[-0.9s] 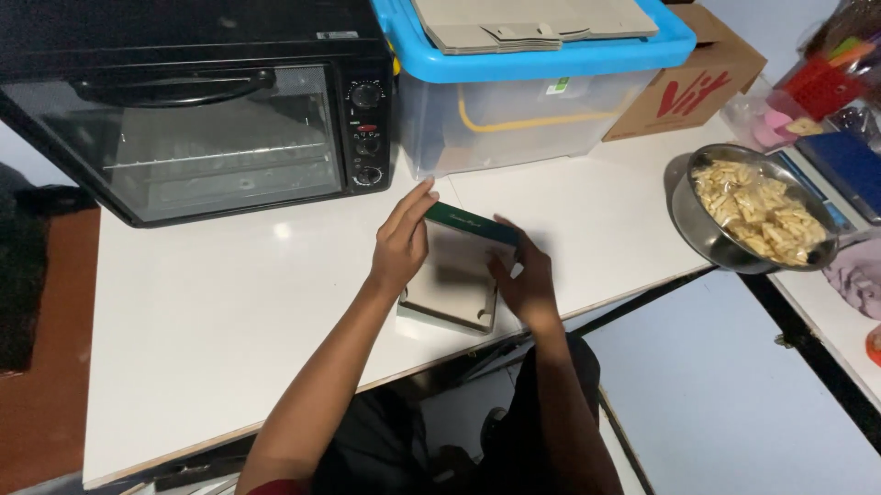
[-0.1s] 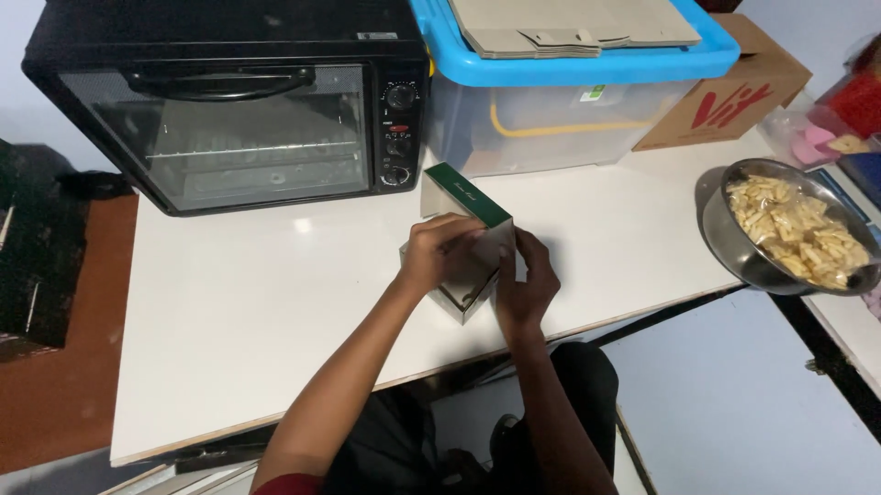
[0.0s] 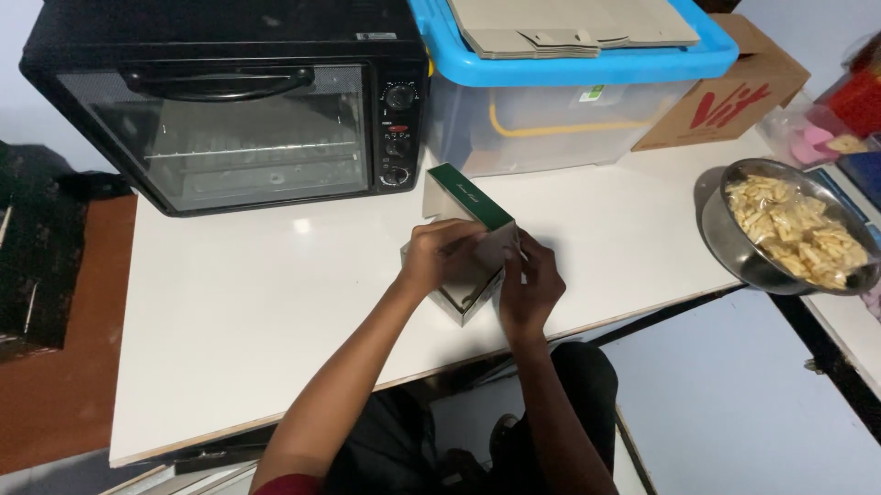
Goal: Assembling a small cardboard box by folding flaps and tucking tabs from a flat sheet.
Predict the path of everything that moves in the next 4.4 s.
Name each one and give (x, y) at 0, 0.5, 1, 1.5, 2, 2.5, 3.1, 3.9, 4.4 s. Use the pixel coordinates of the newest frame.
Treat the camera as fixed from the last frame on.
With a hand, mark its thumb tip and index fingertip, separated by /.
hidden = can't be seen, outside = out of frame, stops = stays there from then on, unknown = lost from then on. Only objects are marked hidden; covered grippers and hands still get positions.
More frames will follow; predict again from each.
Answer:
small green printed cardboard box: (463, 245) (462, 245) (466, 246) (498, 244) (501, 250) (506, 255) (504, 257) (509, 248) (515, 235)
left hand: (480, 235)/(489, 234) (491, 250)/(500, 242) (497, 259)/(499, 250) (468, 225)/(450, 243) (461, 223)/(455, 242) (465, 244)/(483, 212) (469, 282)/(481, 221) (468, 258)/(491, 222) (488, 251)/(488, 216)
right hand: (511, 251)/(522, 241) (504, 258)/(510, 258) (482, 261)/(519, 239) (543, 246)/(561, 204) (541, 247)/(539, 249) (550, 248)/(554, 239) (521, 288)/(546, 232) (536, 258)/(560, 235) (530, 262)/(570, 231)

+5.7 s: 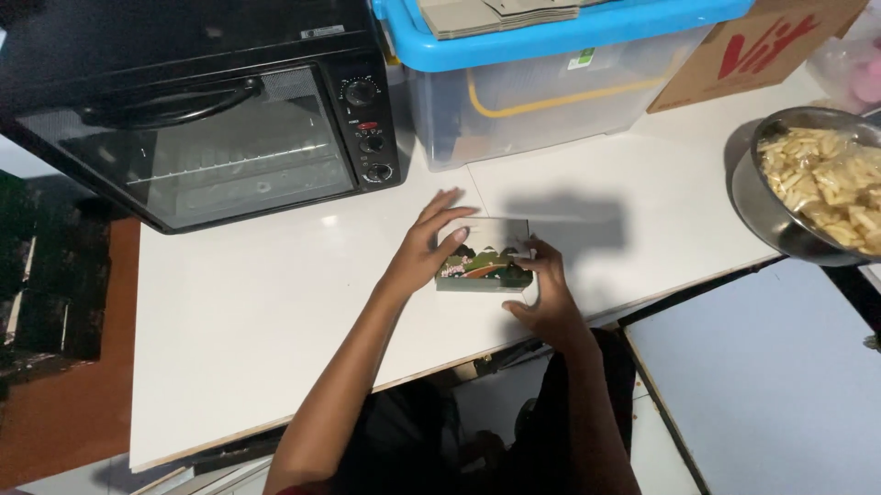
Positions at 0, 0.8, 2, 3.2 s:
small green printed cardboard box: (483, 256) (357, 382) (5, 420) outside
left hand: (467, 232)/(476, 210) (321, 393)/(290, 338) (76, 411)/outside outside
right hand: (502, 306)/(516, 262) (435, 409)/(431, 329) (535, 364)/(516, 348) (536, 393)/(535, 359)

